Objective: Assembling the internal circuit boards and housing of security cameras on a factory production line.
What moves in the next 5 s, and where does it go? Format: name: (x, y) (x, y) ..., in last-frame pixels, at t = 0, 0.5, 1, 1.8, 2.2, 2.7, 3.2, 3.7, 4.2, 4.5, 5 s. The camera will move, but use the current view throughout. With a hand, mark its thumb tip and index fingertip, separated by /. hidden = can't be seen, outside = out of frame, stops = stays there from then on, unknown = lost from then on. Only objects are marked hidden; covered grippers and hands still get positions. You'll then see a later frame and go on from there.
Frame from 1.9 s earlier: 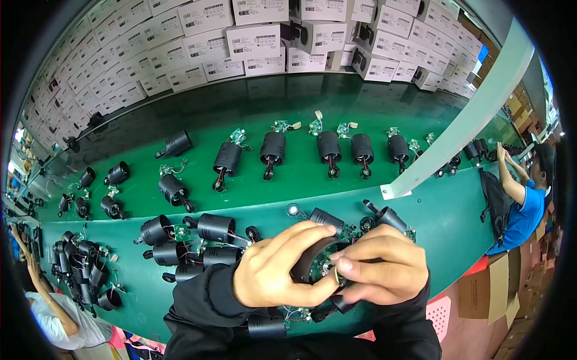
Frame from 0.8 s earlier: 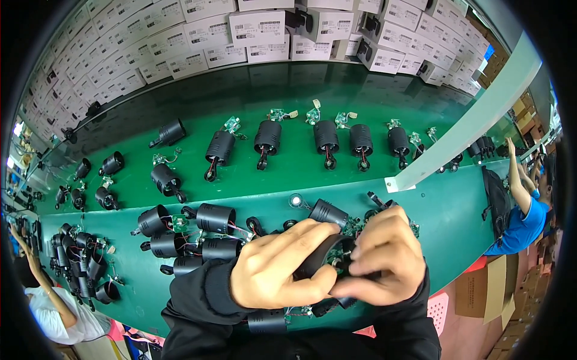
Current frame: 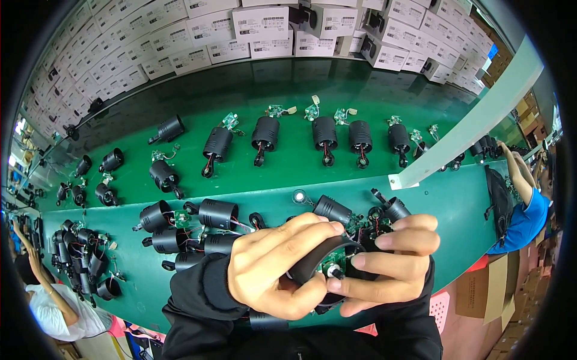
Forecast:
black cylindrical camera housing with circuit board: (323, 261) (349, 252) (367, 246) (392, 229) (400, 219) (406, 220) (409, 222) (416, 221) (420, 212) (423, 206) (443, 202)
left hand: (315, 268)/(332, 232) (335, 259)/(359, 221) (353, 256)/(371, 218) (397, 254)/(400, 212) (388, 247)/(386, 192) (392, 239)/(408, 196) (399, 230)/(404, 197) (408, 224)/(412, 192) (412, 212)/(419, 183) (413, 206)/(421, 179) (434, 204)/(440, 177)
right hand: (331, 305)/(332, 281) (352, 272)/(351, 267) (368, 267)/(381, 217) (381, 256)/(383, 189) (392, 250)/(401, 197) (404, 232)/(403, 215) (411, 221)/(406, 202) (419, 218)/(414, 193) (420, 205)/(412, 187) (425, 199)/(416, 180) (443, 199)/(439, 183)

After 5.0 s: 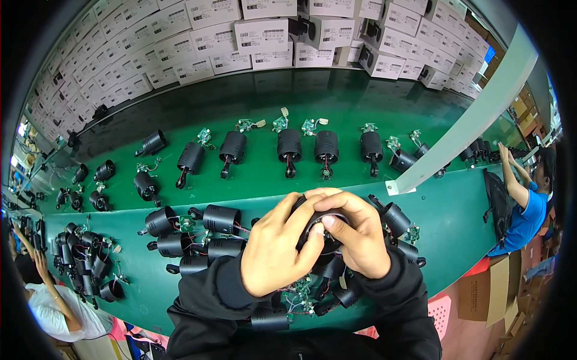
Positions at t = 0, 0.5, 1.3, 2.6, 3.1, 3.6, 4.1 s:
black cylindrical camera housing with circuit board: (325, 229) (375, 220) (335, 227) (387, 236) (233, 115) (204, 112) (212, 118)
left hand: (317, 230)/(321, 199) (366, 222)/(371, 192) (326, 228)/(329, 195) (388, 269)/(387, 202) (248, 131)/(225, 99) (213, 116)/(199, 105) (233, 122)/(211, 113)
right hand: (326, 224)/(313, 207) (373, 215)/(365, 199) (335, 223)/(324, 209) (407, 235)/(381, 198) (387, 237)/(368, 200) (391, 224)/(377, 207) (448, 270)/(441, 259)

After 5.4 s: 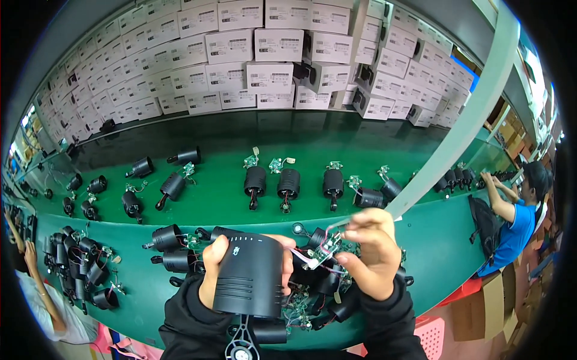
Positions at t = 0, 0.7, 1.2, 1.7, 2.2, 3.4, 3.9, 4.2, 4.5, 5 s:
black cylindrical camera housing with circuit board: (250, 275) (261, 280) (259, 288) (295, 258) (296, 255) (297, 297) (301, 289) (310, 284) (310, 271) (312, 272)
left hand: (199, 228)/(288, 237) (231, 216)/(305, 238) (238, 227)/(304, 232) (315, 255)/(312, 230) (318, 254)/(320, 234) (307, 264)/(318, 259) (310, 282)/(319, 235) (315, 294)/(322, 236) (309, 262)/(320, 233) (313, 249)/(322, 227)
right hand: (335, 247)/(343, 232) (334, 242)/(342, 229) (329, 253)/(338, 239) (336, 234)/(342, 236) (331, 243)/(334, 242) (320, 262)/(314, 240) (339, 254)/(340, 239) (354, 248)/(356, 234) (339, 258)/(344, 244) (317, 253)/(322, 248)

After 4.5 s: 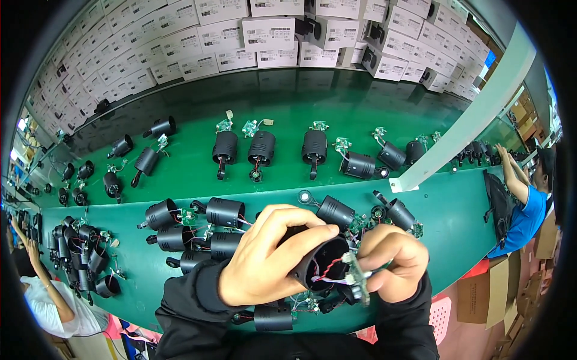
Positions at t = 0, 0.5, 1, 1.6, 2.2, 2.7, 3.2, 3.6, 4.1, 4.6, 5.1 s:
black cylindrical camera housing with circuit board: (317, 259) (320, 256) (329, 249) (338, 253) (327, 265) (342, 263) (338, 257) (333, 258) (340, 258) (339, 275) (340, 266)
left hand: (316, 264)/(334, 227) (322, 243)/(337, 217) (331, 254)/(342, 214) (338, 245)/(346, 216) (335, 272)/(335, 235) (348, 272)/(344, 244) (342, 266)/(339, 238) (340, 270)/(332, 243) (328, 261)/(346, 238) (327, 276)/(332, 265) (327, 275)/(349, 241)
right hand: (360, 266)/(368, 247) (327, 249)/(335, 245) (334, 248)/(341, 241) (349, 265)/(354, 245) (357, 285)/(381, 273) (361, 261)/(368, 256) (339, 268)/(338, 267) (330, 273)/(328, 272) (347, 268)/(344, 264) (341, 306)/(336, 281) (346, 285)/(344, 278)

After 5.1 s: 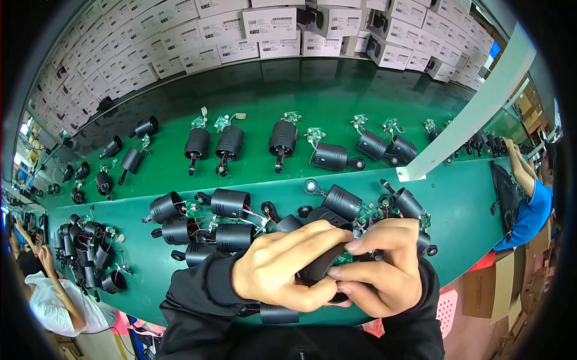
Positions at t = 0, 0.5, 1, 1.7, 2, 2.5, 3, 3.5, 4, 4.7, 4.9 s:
black cylindrical camera housing with circuit board: (328, 266) (336, 261) (341, 264) (346, 261) (345, 263) (345, 262) (362, 231) (353, 239) (340, 250) (330, 247) (334, 245)
left hand: (315, 274)/(339, 240) (341, 268)/(344, 264) (341, 267)/(358, 257) (332, 262)/(344, 243) (328, 270)/(333, 258) (344, 272)/(321, 266) (350, 262)/(353, 223) (334, 260)/(335, 204) (330, 260)/(344, 220) (323, 247)/(333, 209) (327, 243)/(336, 206)
right hand: (334, 288)/(332, 280) (343, 275)/(342, 272) (345, 277)/(348, 274) (344, 273)/(356, 228) (331, 294)/(325, 220) (331, 295)/(319, 224) (343, 274)/(355, 199) (338, 274)/(348, 215) (345, 261)/(333, 236) (338, 241)/(320, 213) (340, 237)/(323, 211)

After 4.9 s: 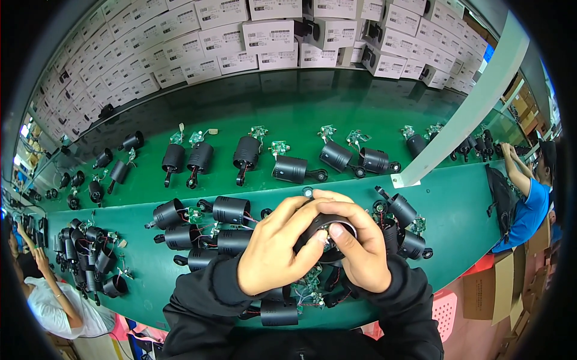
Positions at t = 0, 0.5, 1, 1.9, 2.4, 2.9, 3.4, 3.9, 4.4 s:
black cylindrical camera housing with circuit board: (326, 238) (328, 237) (327, 237) (322, 232) (338, 242) (342, 242) (278, 200) (170, 124) (163, 129)
black cylindrical camera housing with circuit board: (200, 157) (200, 157) (200, 157) (200, 157) (200, 157) (200, 157) (200, 157) (200, 157) (172, 113)
left hand: (320, 237)/(327, 204) (316, 241)/(324, 208) (316, 239)/(322, 204) (316, 241)/(328, 206) (325, 264)/(339, 205) (327, 267)/(341, 204) (234, 214)/(245, 170) (171, 117)/(163, 109) (185, 143)/(176, 140)
right hand: (331, 230)/(316, 208) (327, 239)/(317, 215) (324, 234)/(314, 210) (325, 236)/(315, 222) (339, 246)/(323, 215) (332, 261)/(325, 215) (295, 259)/(294, 213) (314, 211)/(307, 192) (368, 231)/(370, 218)

